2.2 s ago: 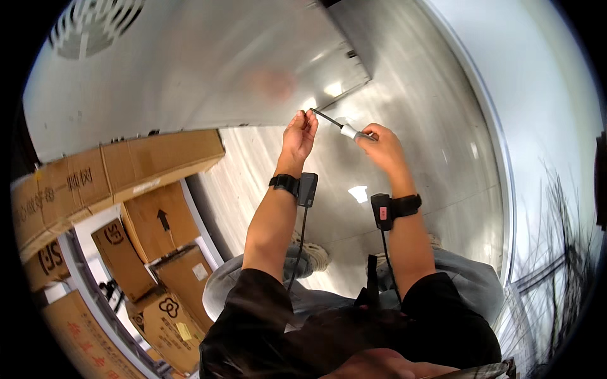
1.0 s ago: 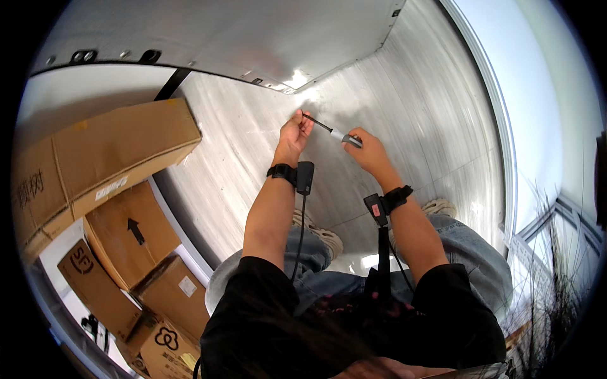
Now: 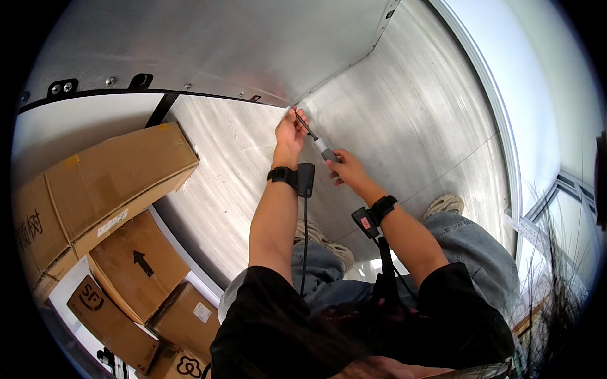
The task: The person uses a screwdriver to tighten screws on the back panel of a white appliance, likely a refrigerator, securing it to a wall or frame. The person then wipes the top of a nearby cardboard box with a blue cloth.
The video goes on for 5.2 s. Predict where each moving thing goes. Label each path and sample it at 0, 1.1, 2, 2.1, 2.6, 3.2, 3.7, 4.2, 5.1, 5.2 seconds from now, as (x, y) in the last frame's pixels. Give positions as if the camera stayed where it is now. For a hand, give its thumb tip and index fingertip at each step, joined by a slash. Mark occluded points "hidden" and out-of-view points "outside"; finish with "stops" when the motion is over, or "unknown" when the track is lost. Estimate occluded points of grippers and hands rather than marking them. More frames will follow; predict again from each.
grey-handled screwdriver: (320, 144) (310, 139) stops
right hand: (328, 162)/(331, 157) (318, 155)/(318, 152) (321, 148)/(321, 155) stops

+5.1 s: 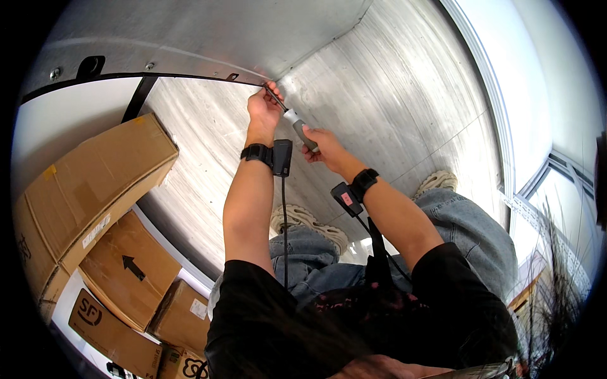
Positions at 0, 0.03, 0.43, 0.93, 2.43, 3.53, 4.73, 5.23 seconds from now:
grey-handled screwdriver: (291, 116) (292, 116) (303, 117) (364, 102) (481, 184) (410, 126) (358, 107) (357, 83)
small metal screw: (264, 84) (264, 84) (272, 85) hidden hidden (381, 79) (329, 78) (330, 52)
left hand: (263, 87)/(270, 82) (264, 87)/(271, 82) (266, 87)/(272, 82) (335, 82)/(339, 78) (478, 163)/(474, 162) (376, 74)/(383, 73) (326, 76)/(332, 76) (327, 50)/(331, 51)
right hand: (305, 126)/(304, 139) (306, 126)/(305, 138) (323, 125)/(315, 140) (374, 117)/(365, 119) (479, 188)/(473, 189) (419, 142)/(415, 136) (367, 121)/(373, 114) (373, 100)/(373, 99)

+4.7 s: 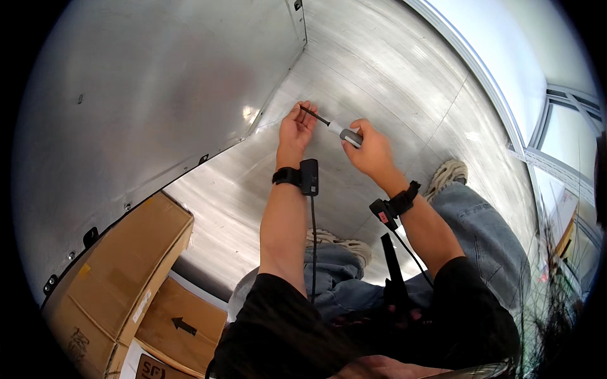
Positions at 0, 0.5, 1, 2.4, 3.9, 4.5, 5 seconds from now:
grey-handled screwdriver: (335, 128) (327, 101) (323, 94) stops
small metal screw: (300, 106) (291, 78) (285, 73) stops
left hand: (296, 105)/(302, 102) (288, 78)/(292, 77) stops
right hand: (347, 138)/(352, 128) (349, 113)/(349, 110) (343, 106)/(343, 104) (347, 105)/(351, 103) (347, 102)/(344, 108) stops

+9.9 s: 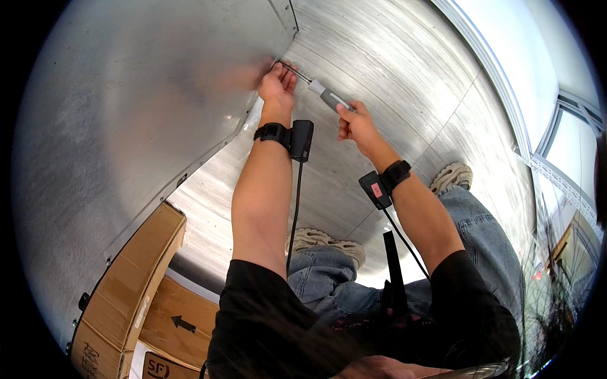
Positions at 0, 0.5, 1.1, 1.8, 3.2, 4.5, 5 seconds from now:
right hand: (346, 97)/(340, 108) (342, 97)/(341, 107) (346, 95)/(336, 120) (336, 118)/(333, 128) unknown

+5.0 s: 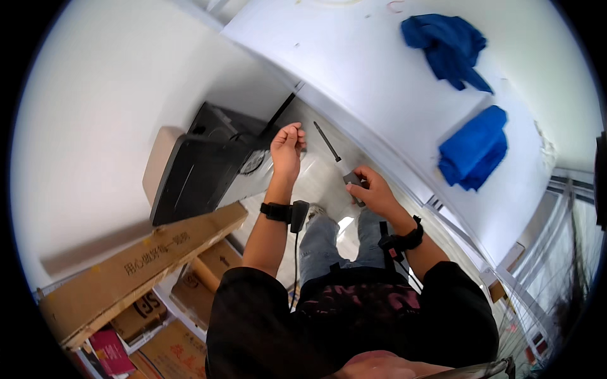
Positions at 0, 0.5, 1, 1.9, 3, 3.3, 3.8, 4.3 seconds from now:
grey-handled screwdriver: (343, 168) (297, 207) (301, 193) stops
small metal screw: (301, 126) (271, 190) (284, 184) (292, 183) stops
left hand: (294, 127)/(300, 125) (268, 186)/(273, 187) (280, 183)/(284, 183) (289, 181)/(292, 181) stops
right hand: (349, 187)/(350, 180) (304, 214)/(306, 209) (307, 199)/(308, 196) stops

